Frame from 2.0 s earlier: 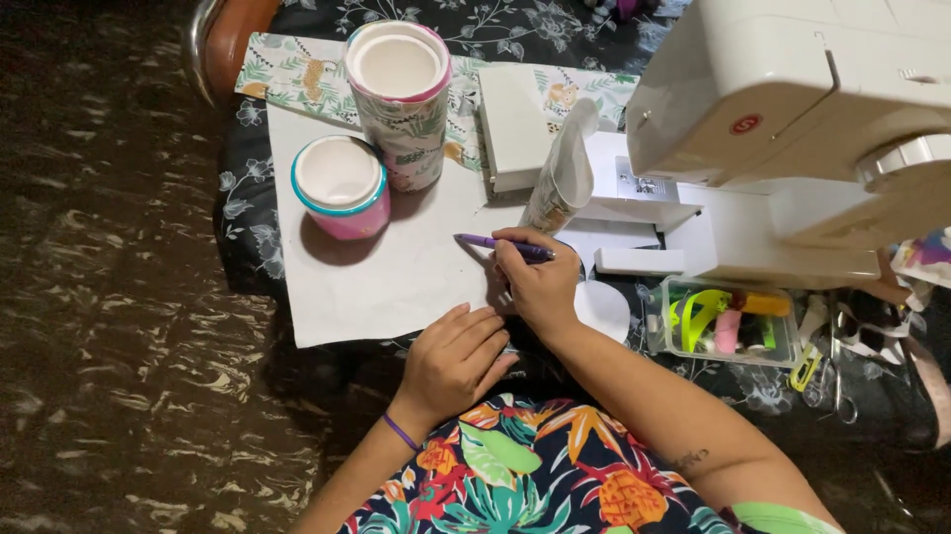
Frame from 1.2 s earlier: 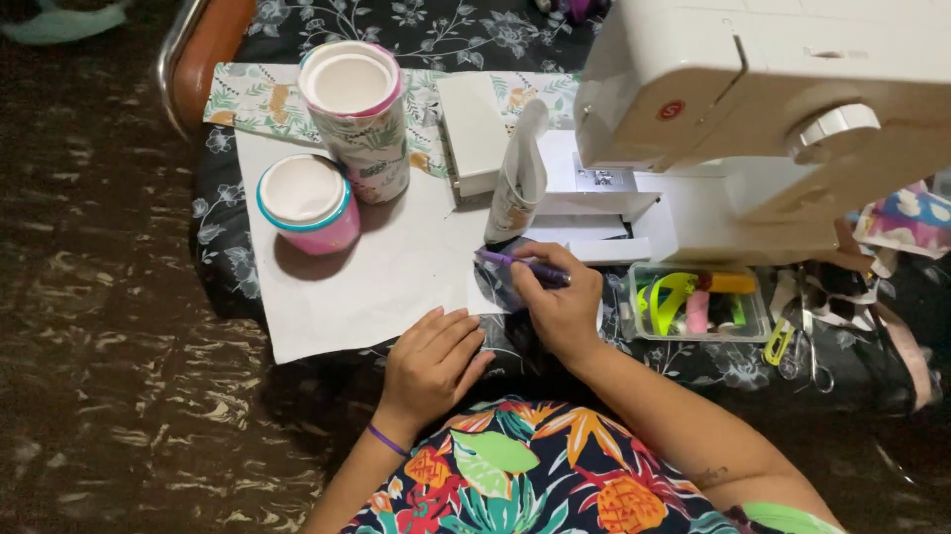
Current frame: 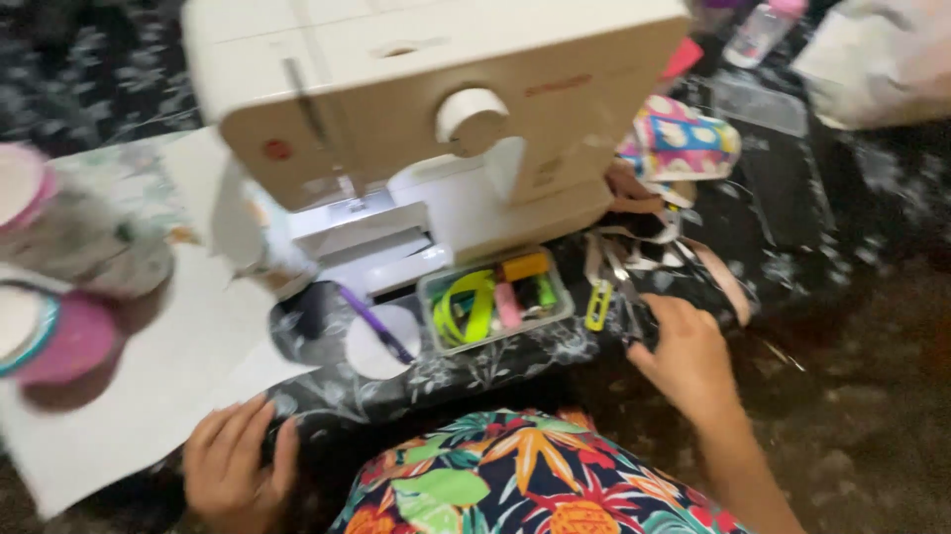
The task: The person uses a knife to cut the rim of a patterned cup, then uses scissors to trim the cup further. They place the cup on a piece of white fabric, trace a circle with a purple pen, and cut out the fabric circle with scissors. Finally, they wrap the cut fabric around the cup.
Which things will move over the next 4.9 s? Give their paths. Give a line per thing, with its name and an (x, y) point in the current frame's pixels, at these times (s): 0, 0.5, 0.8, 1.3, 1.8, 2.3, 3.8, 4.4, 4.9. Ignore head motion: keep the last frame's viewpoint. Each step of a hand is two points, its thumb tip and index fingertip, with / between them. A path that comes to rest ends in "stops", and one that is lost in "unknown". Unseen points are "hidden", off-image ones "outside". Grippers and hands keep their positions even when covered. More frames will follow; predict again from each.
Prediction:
metal scissors: (626, 300) (654, 298) (622, 317) (320, 451) (233, 444) (224, 431) (241, 381) (256, 369) (251, 340)
left hand: (288, 419)/(271, 407) (301, 433)/(257, 407) (307, 436)/(255, 405) (306, 449)/(243, 388) (246, 440)/(238, 389) (245, 435)/(236, 386) (265, 441)/(230, 387) (256, 447)/(221, 392) (257, 450)/(213, 393)
right hand: (637, 347)/(644, 300) (671, 343)/(684, 329) (626, 400)/(613, 354) (325, 509)/(351, 497) (222, 480)/(253, 487) (225, 470)/(255, 483) (260, 410)/(298, 427) (293, 409)/(327, 409) (305, 378)/(343, 365)

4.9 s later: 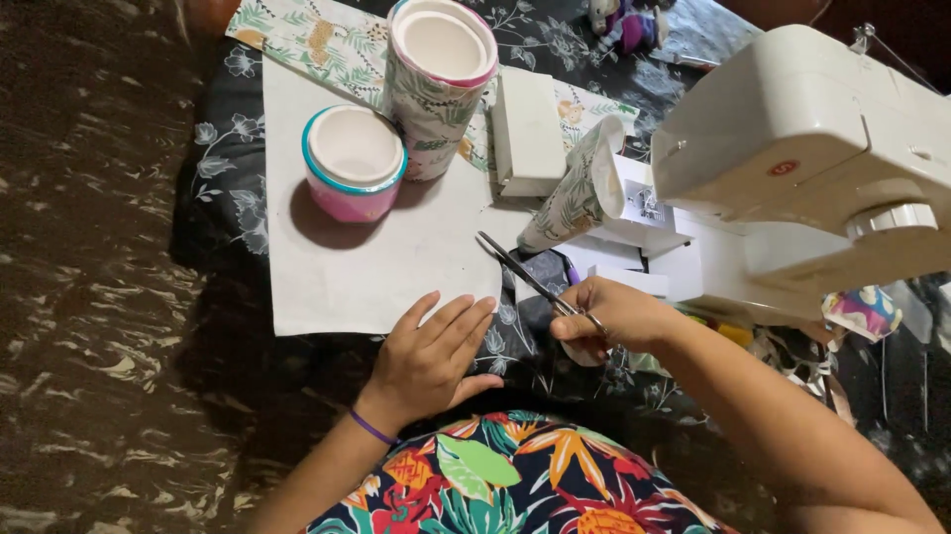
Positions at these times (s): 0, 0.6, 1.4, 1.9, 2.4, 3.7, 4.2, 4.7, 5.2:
metal scissors: (538, 285) (529, 270) (533, 264) (578, 368) (508, 339) (473, 357) (449, 349) (444, 356) (438, 360)
left hand: (510, 382)/(494, 313) (507, 379)/(491, 312) (501, 376)/(486, 315) (453, 373)/(424, 327) (453, 373)/(426, 328) (450, 377)/(419, 328) (442, 372)/(419, 327) (426, 368)/(417, 331) (398, 362)/(386, 336)
right hand: (547, 337)/(571, 343) (546, 317)/(564, 316) (558, 316)/(566, 302) (615, 435)/(618, 401) (535, 398)/(549, 383) (476, 412)/(502, 419) (438, 387)/(460, 419) (430, 405)/(459, 425) (421, 388)/(432, 427)

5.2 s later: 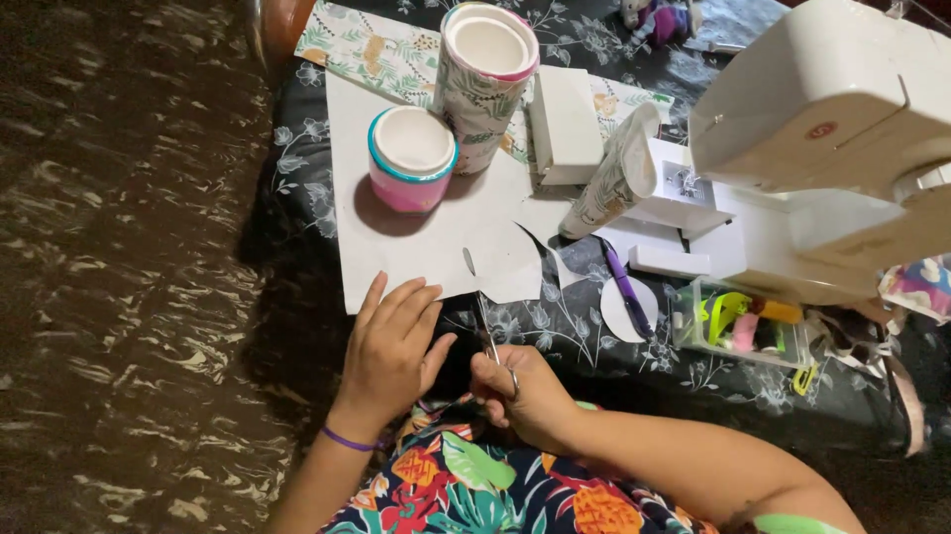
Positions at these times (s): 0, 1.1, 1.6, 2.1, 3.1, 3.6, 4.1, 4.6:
metal scissors: (487, 329) (469, 315) (466, 309) (468, 309) (604, 270) (603, 255) (570, 255) (566, 249)
white fabric sheet: (434, 227) (434, 227) (434, 227) (434, 227) (434, 227) (434, 227) (433, 264) (433, 257)
left hand: (453, 330)/(442, 306) (425, 324)/(443, 306) (427, 327)/(445, 306) (434, 326)/(449, 304) (534, 370)/(533, 305) (570, 349)/(524, 305) (553, 370)/(510, 334) (515, 320)/(478, 264)
right hand: (474, 354)/(483, 391) (446, 330)/(448, 366) (437, 316)/(437, 353) (429, 320)/(435, 356) (633, 312)/(619, 302) (630, 297)/(622, 289) (607, 288)/(594, 287) (607, 287)/(595, 268)

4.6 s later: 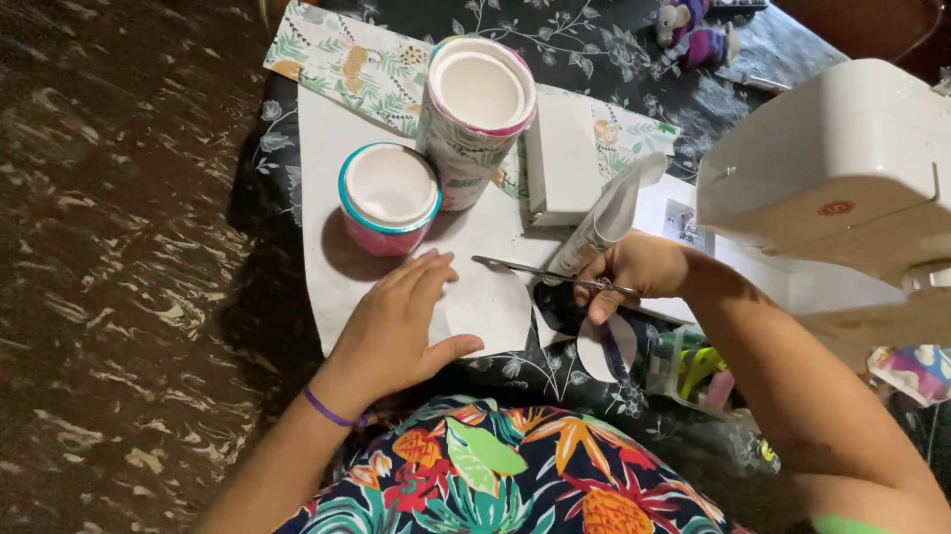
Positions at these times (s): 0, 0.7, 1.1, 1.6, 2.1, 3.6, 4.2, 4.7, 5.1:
metal scissors: (554, 276) (558, 276) (558, 277) (622, 341) (577, 420) (505, 383) (506, 386) (509, 394) (521, 398)
left hand: (483, 350)/(454, 284) (440, 367)/(455, 267) (433, 360)/(454, 273) (473, 362)/(489, 322) (512, 341)/(512, 345) (504, 356)/(501, 353) (504, 354)/(502, 353) (506, 352)/(498, 357) (507, 352)/(496, 358)
right hand: (589, 323)/(581, 300) (589, 327)/(585, 305) (592, 330)/(596, 307) (647, 414)/(654, 376) (582, 481)/(559, 489) (448, 417)/(464, 418) (449, 419)/(465, 428) (453, 430)/(473, 440) (472, 448)/(499, 449)

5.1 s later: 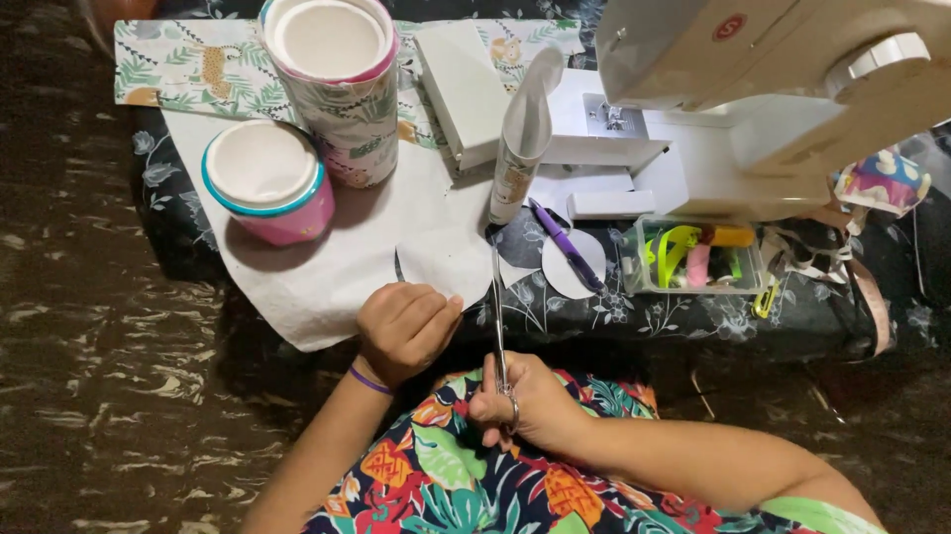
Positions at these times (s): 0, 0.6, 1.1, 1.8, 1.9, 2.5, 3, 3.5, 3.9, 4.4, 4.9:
metal scissors: (499, 341) (508, 332) (507, 318) (520, 319) (531, 316) (544, 228) (506, 231) (499, 230) (490, 228) (487, 225) (465, 229)
white fabric sheet: (354, 245) (362, 241) (362, 240) (363, 240) (362, 243) (335, 254) (318, 265) (316, 270) (324, 270) (326, 276) (301, 276)
left hand: (460, 300)/(453, 310) (465, 300)/(459, 305) (464, 301)/(458, 305) (462, 299)/(454, 306) (449, 299)/(454, 298) (433, 297)/(452, 271) (424, 312)/(445, 287) (419, 314)/(440, 294) (427, 330)/(408, 283) (395, 321)/(410, 295) (368, 327)/(383, 302)
right hand: (464, 405)/(494, 397) (483, 399)/(513, 393) (490, 373)/(514, 377) (500, 380)/(530, 379) (517, 380)/(550, 370) (580, 279)/(589, 262) (555, 259)/(543, 247) (551, 268)/(541, 249) (545, 264)/(542, 244) (541, 255)/(536, 236) (519, 260)/(513, 241)

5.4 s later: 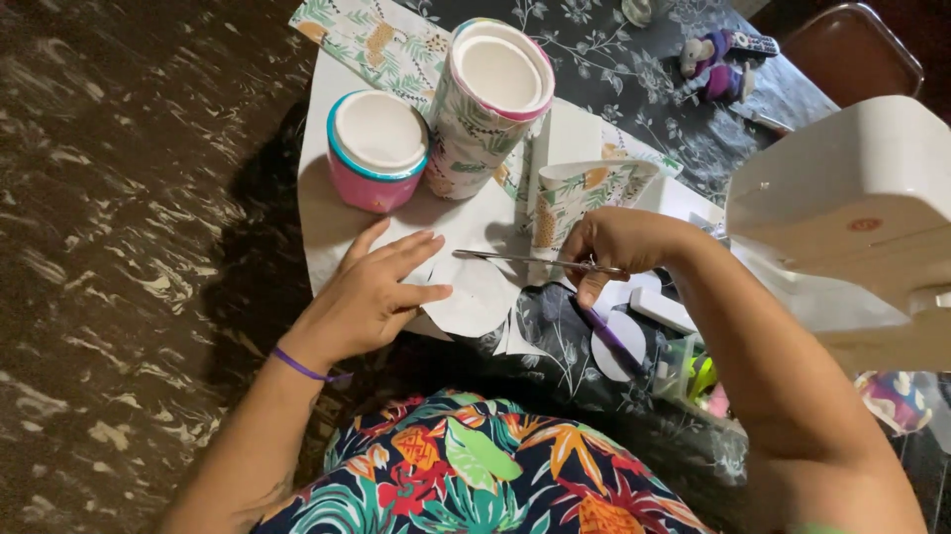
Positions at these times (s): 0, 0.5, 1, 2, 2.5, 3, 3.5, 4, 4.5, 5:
metal scissors: (541, 263) (543, 251) (540, 246) (535, 245) (531, 242) (530, 239) (529, 240) (530, 248) (657, 355) (578, 305)
large white fabric circle: hidden hidden (467, 302) (472, 297) (468, 299) (463, 299) (457, 297) (466, 303) (539, 342) (623, 345)
left hand: (428, 303)/(446, 299) (420, 306)/(441, 303) (422, 305)/(440, 300) (482, 307)/(489, 299) (475, 307)/(481, 301) (470, 315)/(479, 304) (461, 307)/(470, 305) (469, 327)/(470, 313) (533, 362)/(546, 359) (615, 364)/(622, 367)
right hand: (579, 309)/(581, 290) (578, 287)/(589, 266) (582, 286)/(591, 266) (580, 282)/(584, 265) (576, 276)/(585, 255) (576, 276)/(586, 255) (575, 275)/(584, 252) (581, 283)/(599, 261) (632, 392)/(643, 345) (577, 398)/(582, 351)

